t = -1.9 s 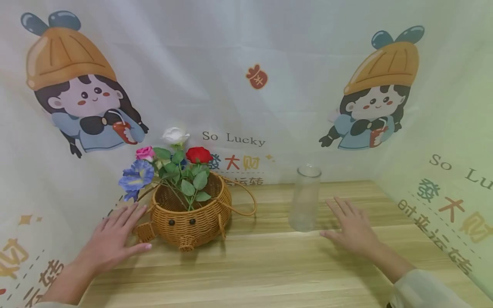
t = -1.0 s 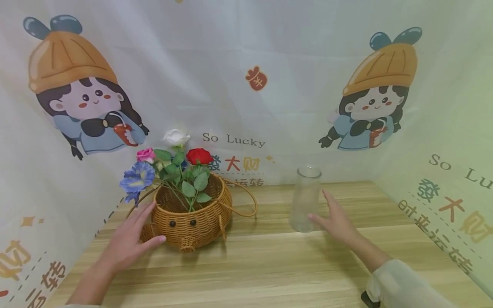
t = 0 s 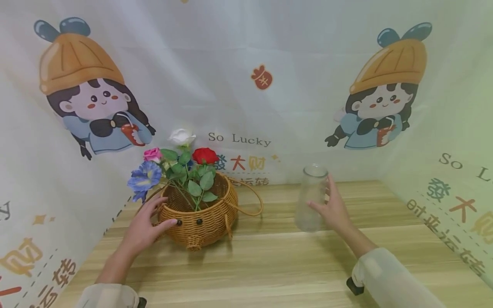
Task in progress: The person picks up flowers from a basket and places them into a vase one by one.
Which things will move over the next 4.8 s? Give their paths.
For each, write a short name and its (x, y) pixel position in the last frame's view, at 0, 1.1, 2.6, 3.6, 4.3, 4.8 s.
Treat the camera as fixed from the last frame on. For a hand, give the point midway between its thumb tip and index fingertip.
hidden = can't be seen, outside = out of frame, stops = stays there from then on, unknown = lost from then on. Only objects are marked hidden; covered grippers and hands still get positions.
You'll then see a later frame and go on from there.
pig-shaped wicker basket: (198, 213) (202, 213) (227, 214) (234, 214) stops
left hand: (172, 203) (175, 205) (200, 205) (208, 204) stops

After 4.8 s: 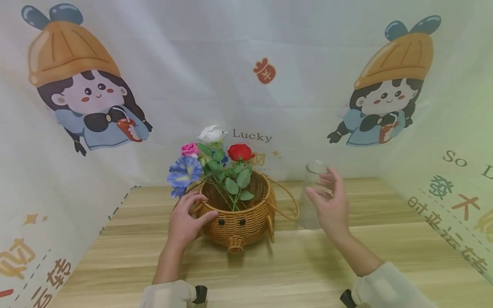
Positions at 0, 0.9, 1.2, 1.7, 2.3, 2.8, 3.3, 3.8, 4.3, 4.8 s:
pink rose with stem: (200, 165) (200, 165) (200, 165) (200, 165) (200, 165) (200, 165) (200, 165) (207, 167) (214, 165) (218, 163)
right hand: (306, 175) (246, 166) (236, 168) (225, 171) (213, 174) (212, 179) (211, 183) (212, 178) (216, 170) (219, 167)

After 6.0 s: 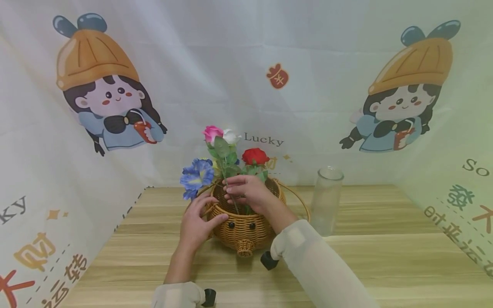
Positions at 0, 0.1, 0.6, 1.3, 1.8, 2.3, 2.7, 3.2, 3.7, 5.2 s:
pink rose with stem: (222, 165) (221, 165) (225, 165) (232, 163) (256, 143) (289, 126) (312, 117) (334, 102) (347, 100) (298, 217)
right hand: (221, 183) (221, 184) (224, 185) (231, 182) (249, 164) (274, 148) (293, 138) (314, 125) (327, 124) (327, 152)

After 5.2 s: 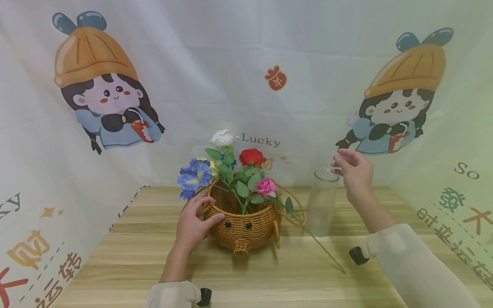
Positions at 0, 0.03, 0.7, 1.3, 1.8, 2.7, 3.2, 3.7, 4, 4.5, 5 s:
pink rose with stem: (293, 217) (293, 217) (293, 217) (293, 217) (293, 217) (295, 217) (295, 217) (298, 211) (300, 201) (315, 175) (327, 139)
right hand: (324, 154) (323, 154) (317, 169) (313, 187) (305, 204) (294, 221) (292, 223) (294, 217) (294, 207) (301, 185) (313, 155)

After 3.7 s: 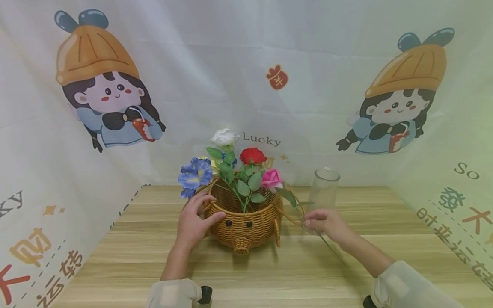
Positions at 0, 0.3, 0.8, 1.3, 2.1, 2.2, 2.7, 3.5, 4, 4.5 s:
pink rose with stem: (298, 210) (301, 200) (316, 174) (328, 138) (346, 105) (346, 106) (339, 123) (330, 153) (325, 177) (325, 177)
right hand: (294, 216) (294, 206) (301, 185) (313, 154) (323, 127) (323, 127) (322, 138) (320, 155) (319, 158) (307, 161)

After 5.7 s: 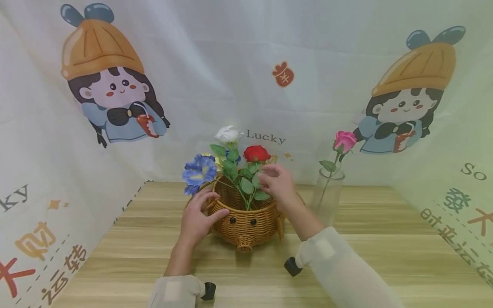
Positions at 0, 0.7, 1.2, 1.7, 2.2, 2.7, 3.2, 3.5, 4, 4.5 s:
red rose with stem: (253, 177) (253, 177) (253, 177) (253, 177) (249, 173) (248, 173) (238, 167) (238, 166) (235, 165) (235, 164)
right hand: (253, 170) (238, 176) (233, 181) (228, 182) (227, 184) (225, 185) (228, 178) stops

